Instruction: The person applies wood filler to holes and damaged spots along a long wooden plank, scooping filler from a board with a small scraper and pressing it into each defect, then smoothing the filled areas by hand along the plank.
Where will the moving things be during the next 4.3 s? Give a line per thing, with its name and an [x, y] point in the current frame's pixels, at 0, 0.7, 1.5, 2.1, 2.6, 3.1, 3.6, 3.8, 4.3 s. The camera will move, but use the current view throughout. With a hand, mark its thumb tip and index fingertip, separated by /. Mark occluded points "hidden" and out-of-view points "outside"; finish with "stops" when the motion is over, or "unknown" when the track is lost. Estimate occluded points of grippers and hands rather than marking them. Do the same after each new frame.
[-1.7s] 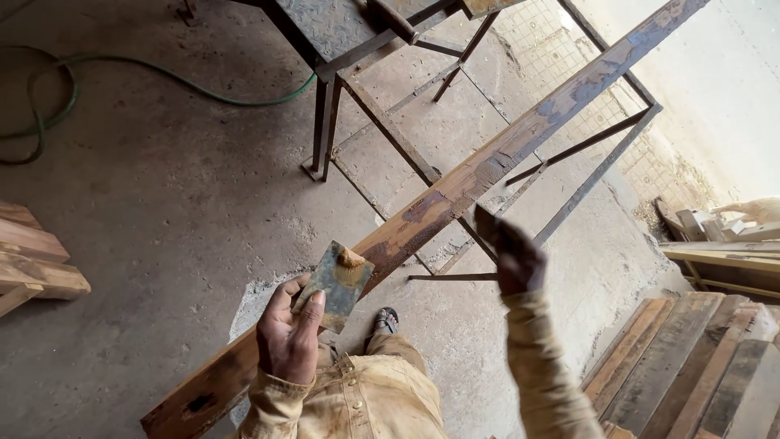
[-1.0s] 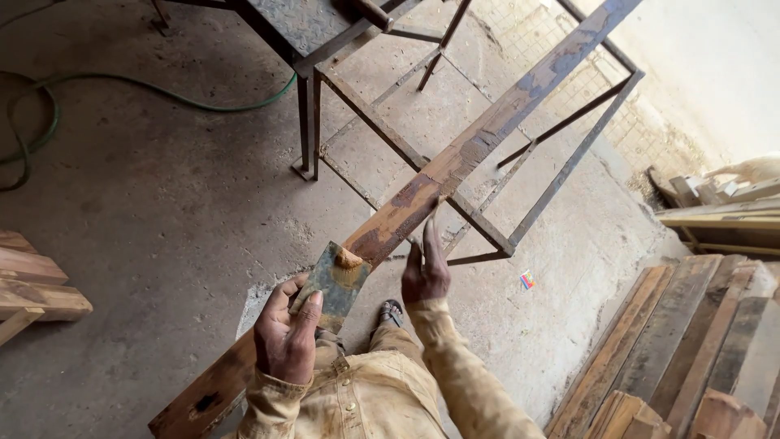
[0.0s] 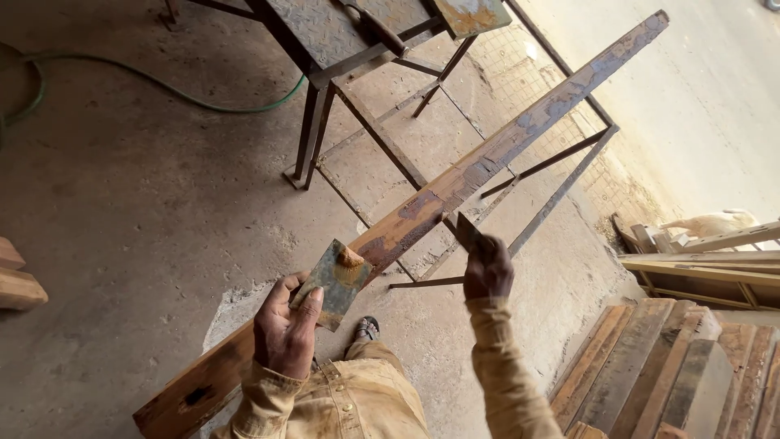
grey metal scraper plate: [334, 283] [324, 283] [328, 294] [335, 316] [335, 320] [337, 314] [337, 297] [327, 292] [304, 281]
dark metal scraper plate: [469, 234] [418, 240] [467, 227] [471, 252] [455, 247] [444, 272] [475, 249] [479, 228] [429, 241]
left hand: [317, 291]/[317, 277] [307, 291]/[308, 277] [310, 304]/[309, 287] [318, 326]/[317, 308] [317, 331]/[315, 313] [320, 325]/[315, 308] [319, 309]/[315, 292] [310, 303]/[303, 287] [284, 293]/[277, 279]
right hand: [476, 245]/[477, 238] [421, 255]/[417, 245] [470, 238]/[471, 225] [473, 269]/[482, 258] [449, 267]/[457, 251] [447, 297]/[449, 280] [478, 265]/[484, 252] [484, 239]/[486, 228] [441, 256]/[432, 244]

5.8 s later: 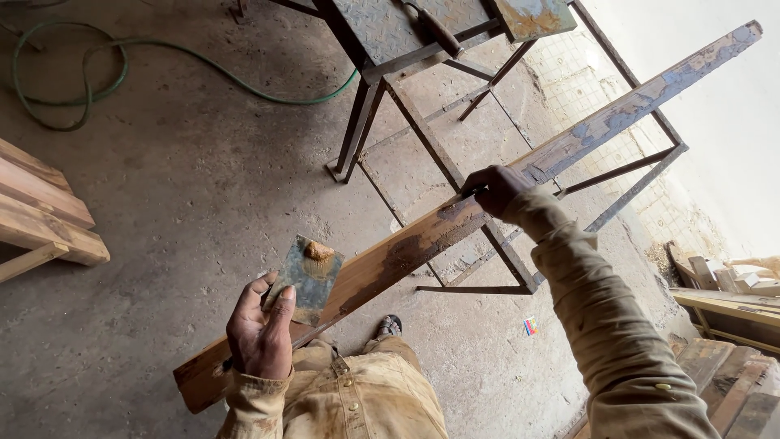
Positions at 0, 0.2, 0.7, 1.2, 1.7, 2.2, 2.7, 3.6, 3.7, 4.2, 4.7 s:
grey metal scraper plate: [306, 279] [307, 278] [315, 276] [315, 278] [318, 279] [343, 283] [374, 326] [394, 326] [386, 318] [252, 287] [226, 276]
dark metal scraper plate: [472, 193] [478, 189] [444, 221] [460, 216] [448, 226] [455, 288] [411, 314] [437, 355] [440, 346] [434, 270] [477, 236]
left hand: [285, 291]/[281, 276] [286, 290]/[283, 276] [297, 287]/[295, 273] [296, 289]/[295, 274] [299, 291]/[297, 276] [324, 291]/[324, 275] [363, 319]/[367, 301] [380, 329]/[378, 314] [369, 320]/[362, 299] [228, 301]/[220, 282] [201, 287]/[196, 271]
right hand: [481, 194]/[456, 195] [494, 189]/[476, 185] [469, 232]/[442, 222] [478, 231]/[465, 217] [468, 241]/[454, 225] [481, 304]/[474, 292] [430, 331]/[412, 315] [452, 366]/[436, 355] [459, 356]/[445, 342] [437, 288]/[436, 269] [482, 244]/[479, 234]

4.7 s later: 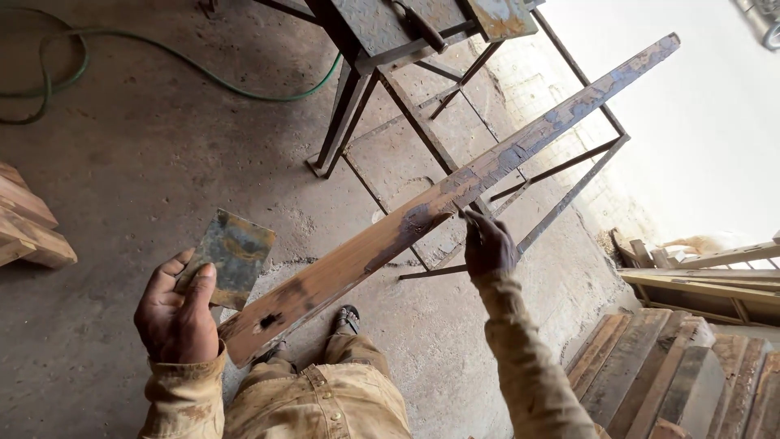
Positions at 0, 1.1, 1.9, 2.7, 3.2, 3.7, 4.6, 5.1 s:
grey metal scraper plate: [229, 257] [212, 265] [214, 268] [229, 271] [274, 260] [252, 274] [260, 281] [257, 289]
dark metal scraper plate: [466, 216] [448, 222] [403, 234] [414, 246] [435, 231] [400, 274] [386, 295] [450, 278]
left hand: [205, 269]/[196, 254] [187, 275]/[179, 259] [187, 278]/[179, 262] [206, 282]/[197, 266] [252, 268]/[245, 251] [230, 286]/[221, 267] [237, 289]/[232, 271] [234, 298]/[234, 282]
right hand: [471, 223]/[468, 213] [450, 227]/[444, 214] [417, 247]/[405, 230] [420, 266]/[412, 248] [445, 246]/[438, 230] [412, 290]/[402, 272] [399, 315]/[390, 295] [449, 287]/[445, 269]

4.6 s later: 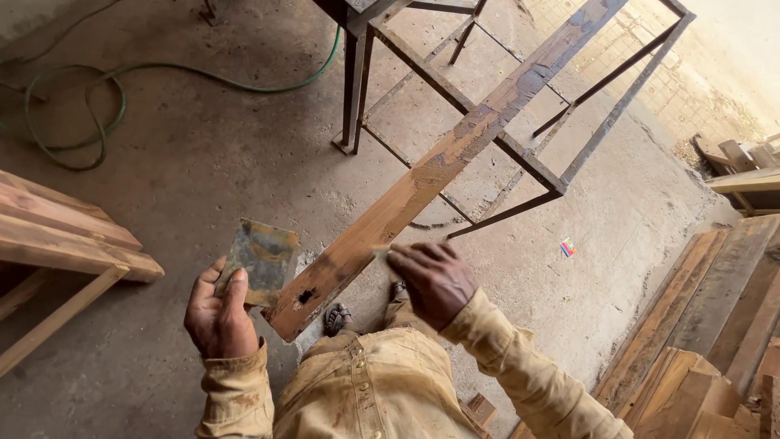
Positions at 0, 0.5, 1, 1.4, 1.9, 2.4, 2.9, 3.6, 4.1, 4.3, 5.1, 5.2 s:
long wooden plank: [478, 128] [478, 128] [478, 128] [478, 128] [478, 128] [464, 130] [446, 136] [433, 144] [445, 142] [433, 144] [412, 144] [414, 144]
grey metal scraper plate: [258, 262] [257, 270] [252, 275] [311, 230] [434, 179] [452, 152] [463, 143] [424, 171] [417, 178] [423, 180] [421, 208] [418, 207]
dark metal scraper plate: [385, 251] [454, 221] [434, 191] [437, 237] [457, 211] [471, 179] [483, 173] [443, 204] [440, 213] [443, 217] [431, 244] [428, 245]
left hand: [237, 273]/[231, 258] [236, 281]/[236, 267] [232, 288]/[227, 273] [305, 246]/[303, 245] [418, 203]/[419, 208] [353, 266]/[320, 259] [296, 344]/[223, 322] [282, 337]/[230, 311] [272, 351]/[226, 313] [270, 331]/[224, 303] [229, 299]/[220, 303] [233, 297]/[214, 286]
right hand: [403, 268]/[390, 251] [455, 231]/[446, 213] [450, 208]/[435, 189] [463, 251]/[455, 239] [482, 213]/[467, 200] [492, 175]/[475, 169] [507, 167]/[493, 156] [477, 210]/[456, 203] [456, 214]/[449, 207] [451, 231]/[447, 214] [446, 250]/[443, 241] [441, 250]/[439, 242]

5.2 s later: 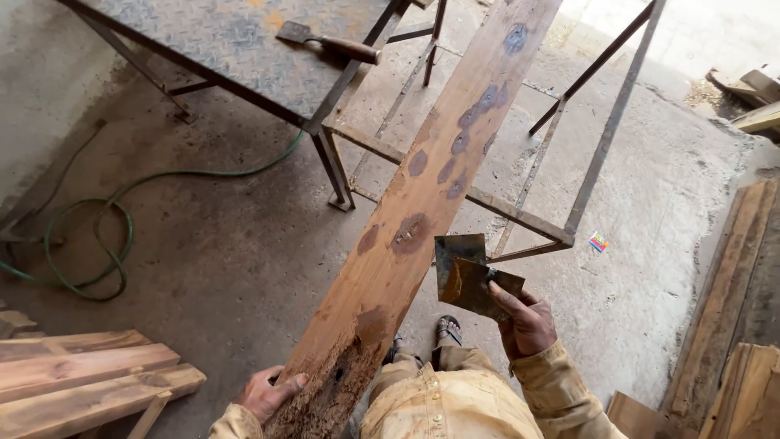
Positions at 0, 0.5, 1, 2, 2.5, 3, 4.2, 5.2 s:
long wooden plank: [433, 180] [419, 192] [441, 91] stops
grey metal scraper plate: [459, 252] [441, 266] [444, 267] [554, 243] [616, 173] [611, 137] [636, 133] [628, 144]
dark metal scraper plate: [481, 289] [464, 302] [463, 306] [680, 306] [761, 323] [770, 299] [774, 267] [752, 280]
left hand: [302, 380]/[280, 370] [294, 387]/[280, 377] [353, 319]/[356, 310] [532, 252]/[531, 259] [597, 174]/[591, 175] [600, 136]/[588, 134] [626, 133]/[615, 132] [616, 133]/[608, 136]
right hand: [497, 293]/[492, 283] [478, 304]/[473, 295] [480, 305]/[468, 296] [698, 315]/[681, 305] [772, 324]/[765, 330] [766, 303]/[767, 304] [761, 263]/[754, 268] [725, 263]/[720, 265]

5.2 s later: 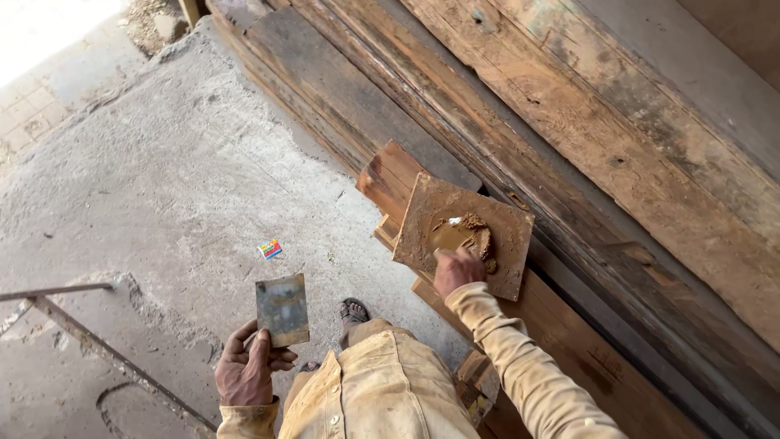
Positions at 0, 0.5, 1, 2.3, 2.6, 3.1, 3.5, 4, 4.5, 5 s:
grey metal scraper plate: [282, 310] [281, 333] [277, 391] outside outside outside outside outside outside outside
dark metal scraper plate: [464, 246] [457, 231] [333, 252] outside outside outside outside outside outside outside
left hand: [260, 333]/[261, 323] [257, 357]/[257, 341] [250, 416]/[252, 399] outside outside outside outside outside outside outside
right hand: [441, 257]/[440, 252] [452, 233]/[452, 224] [347, 263]/[331, 250] outside outside outside outside outside outside outside

